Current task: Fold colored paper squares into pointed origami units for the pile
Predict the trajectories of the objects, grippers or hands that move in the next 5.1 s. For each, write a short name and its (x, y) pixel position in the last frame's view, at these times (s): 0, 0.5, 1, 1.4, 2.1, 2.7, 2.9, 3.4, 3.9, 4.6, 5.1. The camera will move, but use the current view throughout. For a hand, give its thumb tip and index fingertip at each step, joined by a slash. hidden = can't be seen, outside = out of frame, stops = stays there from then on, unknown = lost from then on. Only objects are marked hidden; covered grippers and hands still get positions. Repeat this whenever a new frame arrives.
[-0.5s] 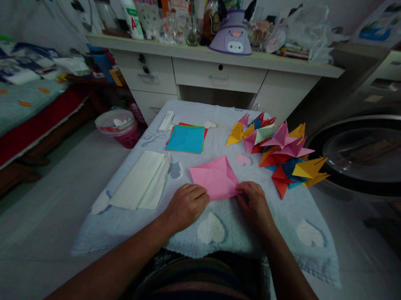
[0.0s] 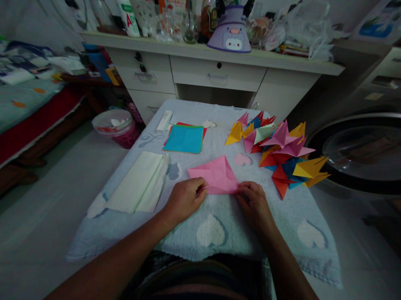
left hand: (204, 191)/(204, 194) (208, 187)/(209, 189) (205, 184)/(203, 188) (204, 184)/(202, 188) (204, 183)/(201, 188) (204, 182)/(201, 187) (204, 182)/(201, 187) (205, 183)/(205, 180) (205, 194)/(209, 189) (207, 197)/(213, 187) (223, 217)/(223, 190)

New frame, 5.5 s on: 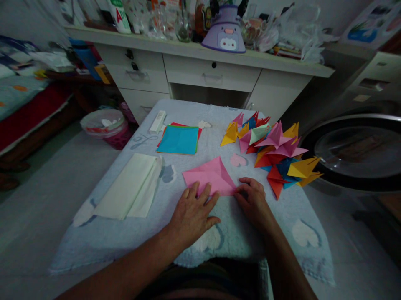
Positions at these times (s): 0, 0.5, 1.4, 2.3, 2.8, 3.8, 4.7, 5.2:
left hand: (219, 219)/(220, 193) (219, 219)/(219, 194) (226, 227)/(227, 194) (226, 225)/(226, 196) (220, 223)/(219, 198) (193, 216)/(191, 201) (194, 210)/(199, 199) (197, 197)/(192, 175)
right hand: (237, 193)/(235, 193) (237, 193)/(235, 193) (234, 192)/(237, 192) (240, 209)/(228, 201) (227, 208)/(218, 195) (206, 215)/(203, 193) (239, 211)/(236, 195) (238, 183)/(238, 173)

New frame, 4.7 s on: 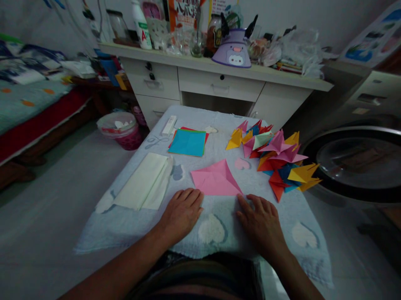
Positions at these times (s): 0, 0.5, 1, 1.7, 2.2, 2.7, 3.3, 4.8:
pink paper square: (216, 179) (218, 179) (218, 178) (222, 170) (219, 163) (220, 169) (210, 176) (213, 179)
left hand: (200, 207)/(205, 197) (203, 195)/(200, 175) (198, 194)/(207, 194) (209, 175)/(207, 169) (205, 171)/(205, 165) (203, 164)/(206, 158) (202, 165)/(199, 154) (199, 172)/(200, 157)
right hand: (241, 211)/(239, 196) (241, 184)/(241, 175) (228, 167)/(231, 157) (235, 164)/(237, 160) (230, 169)/(225, 159) (233, 170)/(235, 169) (239, 166)/(235, 158) (227, 173)/(230, 164)

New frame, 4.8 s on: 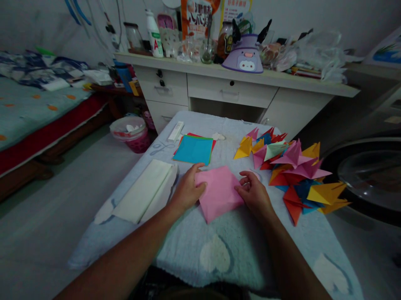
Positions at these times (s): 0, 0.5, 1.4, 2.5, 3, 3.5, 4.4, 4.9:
pink paper square: (219, 192) (215, 189) (208, 191) (214, 185) stops
left hand: (205, 183)/(206, 166) (201, 177)/(202, 171) (192, 181)/(197, 169) (201, 196)/(205, 198) (203, 188)/(204, 178) (206, 194)/(210, 195) (189, 202)/(191, 201) (188, 203)/(188, 202)
right hand: (234, 186)/(238, 176) (234, 205)/(227, 180) (221, 206)/(206, 190) (233, 198)/(225, 198) (232, 187)/(232, 179) (231, 189)/(224, 189) (231, 191)/(236, 181) (242, 192)/(239, 180)

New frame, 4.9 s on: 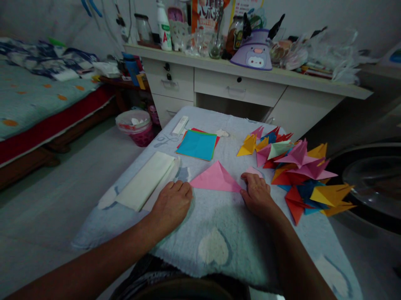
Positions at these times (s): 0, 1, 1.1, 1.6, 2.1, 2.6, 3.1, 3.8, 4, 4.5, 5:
pink paper square: (217, 179) (215, 179) (216, 179) (226, 177) (220, 185) (218, 186) (218, 187) (221, 184) (220, 183) (220, 182) (220, 179)
left hand: (189, 196)/(188, 196) (196, 188)/(198, 182) (197, 186)/(198, 185) (209, 166)/(207, 160) (209, 179)/(209, 167) (207, 178)/(209, 175) (206, 181)/(210, 173) (205, 177)/(207, 174) (204, 176)/(207, 173) stops
right hand: (243, 189)/(241, 178) (235, 191)/(234, 187) (236, 189)/(235, 189) (251, 178)/(253, 178) (243, 181)/(247, 173) (230, 186)/(223, 182) (225, 189)/(219, 184) (238, 184)/(242, 173) (239, 185)/(242, 176) (241, 185)/(237, 173) (241, 182)/(234, 180)

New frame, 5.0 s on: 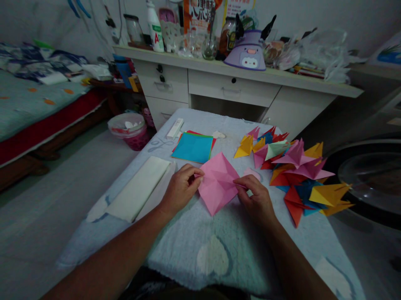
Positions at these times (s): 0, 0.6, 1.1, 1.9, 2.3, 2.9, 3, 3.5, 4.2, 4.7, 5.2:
pink paper square: (218, 183) (219, 183) (221, 184) (216, 189) (216, 196) (215, 195) (217, 195) (216, 198) (213, 194) (221, 190) (221, 186)
left hand: (201, 178)/(204, 177) (205, 183)/(208, 184) (217, 196)/(224, 195) (212, 187)/(211, 185) (212, 184)/(211, 183) (215, 184)/(212, 184) (213, 184)/(209, 184) (213, 189)/(208, 192) (214, 190)/(209, 190) (212, 181)/(213, 165) (219, 193)/(217, 177)
right hand: (239, 186)/(233, 183) (235, 192)/(228, 189) (229, 197)/(225, 198) (234, 192)/(232, 179) (217, 207)/(214, 183) (219, 203)/(217, 180) (223, 198)/(229, 171) (227, 202)/(221, 204) (223, 200)/(232, 175) (223, 194)/(226, 192) (228, 191)/(230, 187)

